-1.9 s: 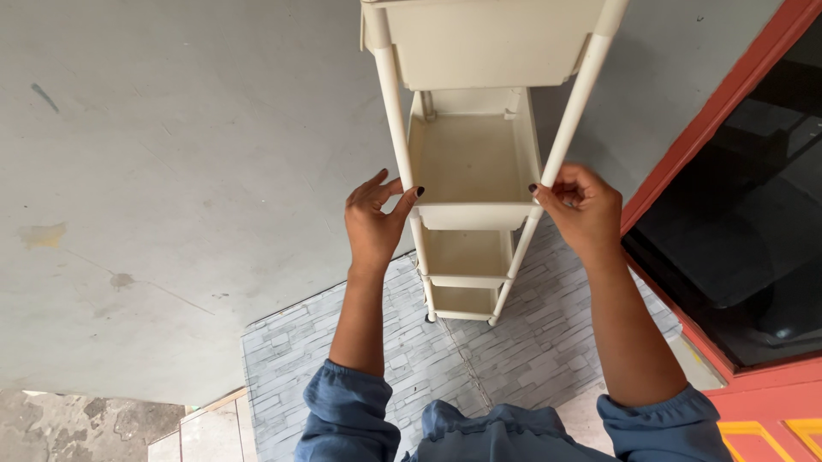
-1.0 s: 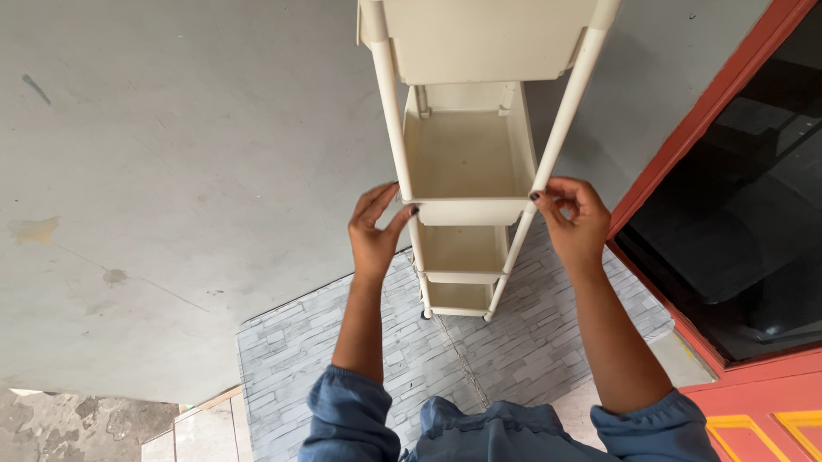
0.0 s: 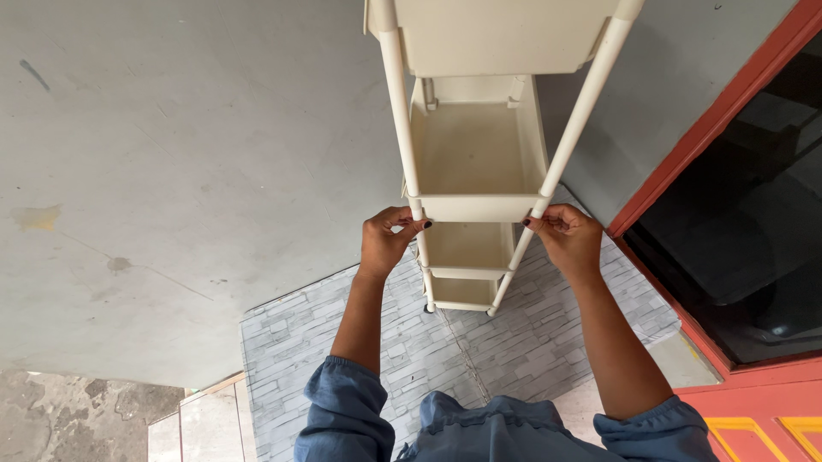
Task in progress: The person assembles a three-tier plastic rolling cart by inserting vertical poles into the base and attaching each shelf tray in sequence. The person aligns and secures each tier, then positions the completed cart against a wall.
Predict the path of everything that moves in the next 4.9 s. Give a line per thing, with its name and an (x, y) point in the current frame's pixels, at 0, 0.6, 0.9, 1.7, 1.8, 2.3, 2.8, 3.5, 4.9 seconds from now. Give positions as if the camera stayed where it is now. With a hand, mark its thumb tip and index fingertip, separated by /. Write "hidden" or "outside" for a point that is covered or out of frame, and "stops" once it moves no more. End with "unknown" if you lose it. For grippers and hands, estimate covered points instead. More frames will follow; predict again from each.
left hand: (427, 222)/(423, 211) (426, 226)/(421, 223) (425, 229)/(421, 224) (426, 254)/(423, 249) (424, 255)/(423, 251) (428, 256)/(424, 250) (426, 258)/(419, 259) (427, 254)/(420, 250) (434, 264)/(418, 261)
right hand: (527, 218)/(534, 213) (523, 221)/(533, 218) (524, 223)/(530, 216) (512, 253)/(512, 246) (513, 253)/(512, 246) (510, 251)/(514, 241) (511, 256)/(510, 250) (504, 259)/(508, 251) (494, 267)/(507, 258)

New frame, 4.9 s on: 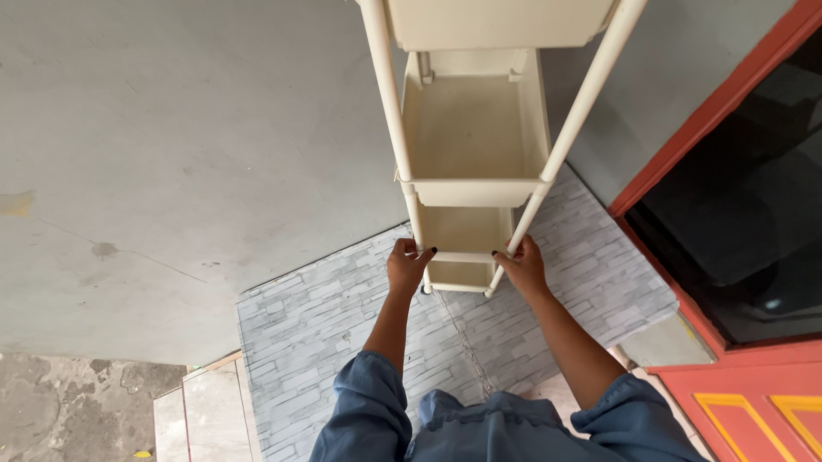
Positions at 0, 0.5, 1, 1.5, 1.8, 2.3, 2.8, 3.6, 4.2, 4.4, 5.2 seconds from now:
cream plastic tiered rolling cart: (473, 162) (467, 158) (471, 169) (475, 173) (467, 168) (464, 156) (453, 152) (468, 161) (468, 174) (469, 166) (464, 162)
left hand: (433, 251)/(417, 247) (434, 218)/(420, 217) (439, 220)/(420, 240) (435, 210)/(426, 230) (419, 201)/(416, 212) (429, 233)/(394, 220) (491, 269)/(479, 248) (447, 279)/(444, 262) (415, 287)/(417, 267) (414, 283)/(412, 262) (400, 273)/(394, 261)
right hand: (494, 254)/(507, 245) (495, 228)/(508, 219) (497, 233)/(517, 248) (502, 232)/(517, 241) (491, 245)/(502, 252) (511, 229)/(509, 223) (496, 214)/(491, 221) (466, 246)/(464, 243) (447, 267)/(449, 264) (461, 263)/(462, 263) (544, 244)/(539, 230)

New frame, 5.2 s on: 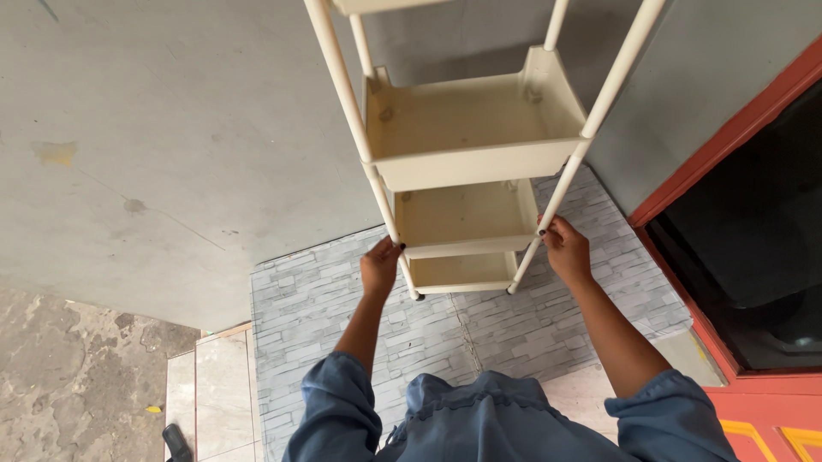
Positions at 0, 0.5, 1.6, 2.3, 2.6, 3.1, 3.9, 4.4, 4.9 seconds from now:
cream plastic tiered rolling cart: (471, 145) (471, 155) (477, 163) (477, 166) (476, 161) (483, 168) (496, 152) (508, 139) (504, 143)
left hand: (401, 247)/(397, 235) (396, 245)/(392, 235) (401, 208)/(404, 227) (409, 213)/(402, 234) (407, 199)/(400, 221) (411, 203)/(407, 220) (433, 190)/(391, 155) (434, 147)/(405, 116) (606, 151)/(600, 90)
right hand: (543, 232)/(539, 218) (539, 244)/(536, 230) (541, 212)/(543, 233) (539, 219)/(543, 238) (542, 204)/(545, 220) (547, 208)/(549, 214) (556, 222)/(557, 215) (548, 224)/(552, 211) (550, 225)/(550, 217)

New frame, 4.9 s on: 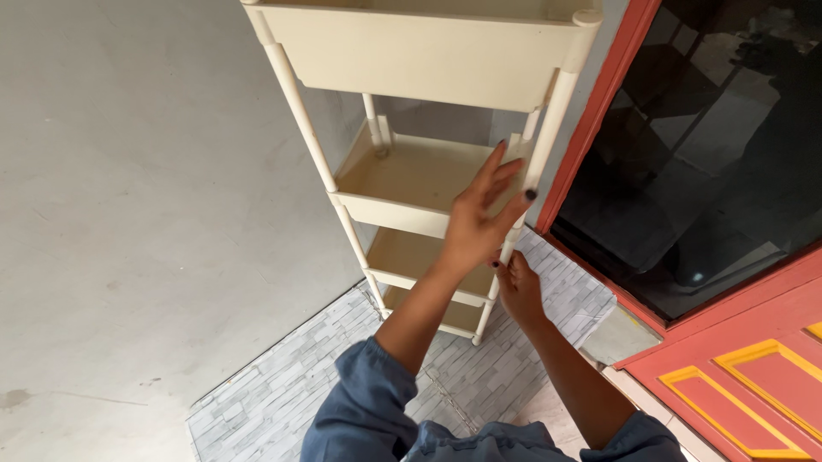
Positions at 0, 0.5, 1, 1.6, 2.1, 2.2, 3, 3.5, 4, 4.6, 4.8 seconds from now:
cream plastic tiered rolling cart: (429, 201) (433, 207) (429, 207) (430, 212) (434, 210) (433, 210) (426, 204) (462, 212) (458, 231) (471, 237) (470, 234)
left hand: (527, 198)/(502, 148) (573, 180)/(548, 215) (569, 192)/(550, 220) (566, 211)/(558, 211) (586, 190)/(560, 217) (582, 195)/(570, 213) (316, 183)/(285, 164) (359, 204)/(353, 187) (365, 234)/(361, 225) (356, 201)/(379, 195) (350, 197)/(376, 213)
right hand: (496, 263)/(493, 255) (488, 258)/(491, 278) (490, 262)/(488, 276) (492, 260)/(492, 279) (492, 261)/(491, 277) (491, 261)/(492, 278) (498, 251)/(517, 235) (544, 246)/(562, 226) (547, 251)/(566, 229) (615, 208)/(609, 188) (623, 196)/(594, 201)

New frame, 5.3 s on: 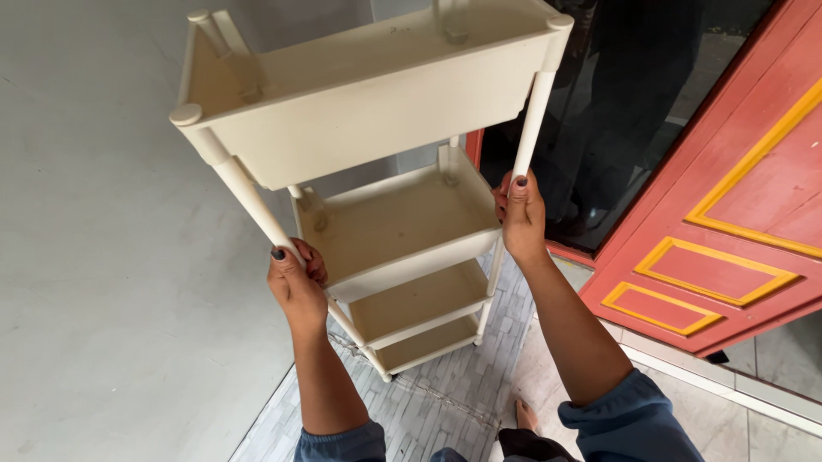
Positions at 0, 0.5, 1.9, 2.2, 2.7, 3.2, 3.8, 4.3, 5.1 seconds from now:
left hand: (276, 253)/(306, 258) (274, 250)/(304, 258) (282, 255)/(306, 259) (318, 280)/(311, 263) (360, 292)/(348, 295) (367, 301)/(360, 317) (351, 297)/(356, 308) (356, 299)/(360, 317) (345, 311)/(350, 334)
right hand: (524, 181)/(505, 193) (523, 182)/(504, 194) (498, 168)/(505, 191) (499, 210)/(502, 205) (486, 260)/(489, 229) (476, 261)/(482, 263) (481, 251)/(483, 259) (478, 256)/(484, 267) (466, 255)/(477, 272)

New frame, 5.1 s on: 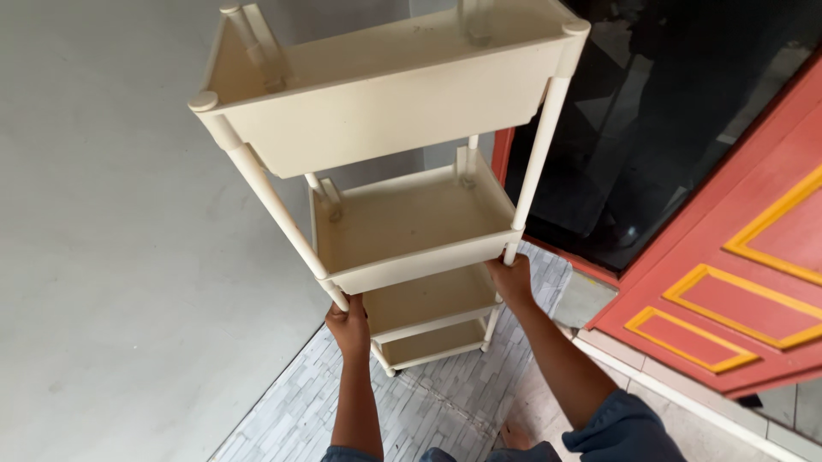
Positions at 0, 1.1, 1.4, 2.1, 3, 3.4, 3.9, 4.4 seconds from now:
cream plastic tiered rolling cart: (416, 245) (412, 245) (413, 248) (412, 247) (398, 246) (422, 224) stops
left hand: (357, 290)/(359, 312) (364, 303)/(373, 315) (366, 305)/(370, 327) (378, 314)/(377, 336) (439, 252)/(434, 231) (445, 234)/(448, 224) (524, 205)/(516, 186) (567, 160)/(533, 201)
right hand: (483, 253)/(492, 271) (479, 238)/(485, 252) (476, 243)/(487, 253) (477, 253)/(487, 264) (484, 261)/(481, 258) (497, 268)/(497, 264) (495, 266)/(493, 264) (484, 268)/(499, 283)

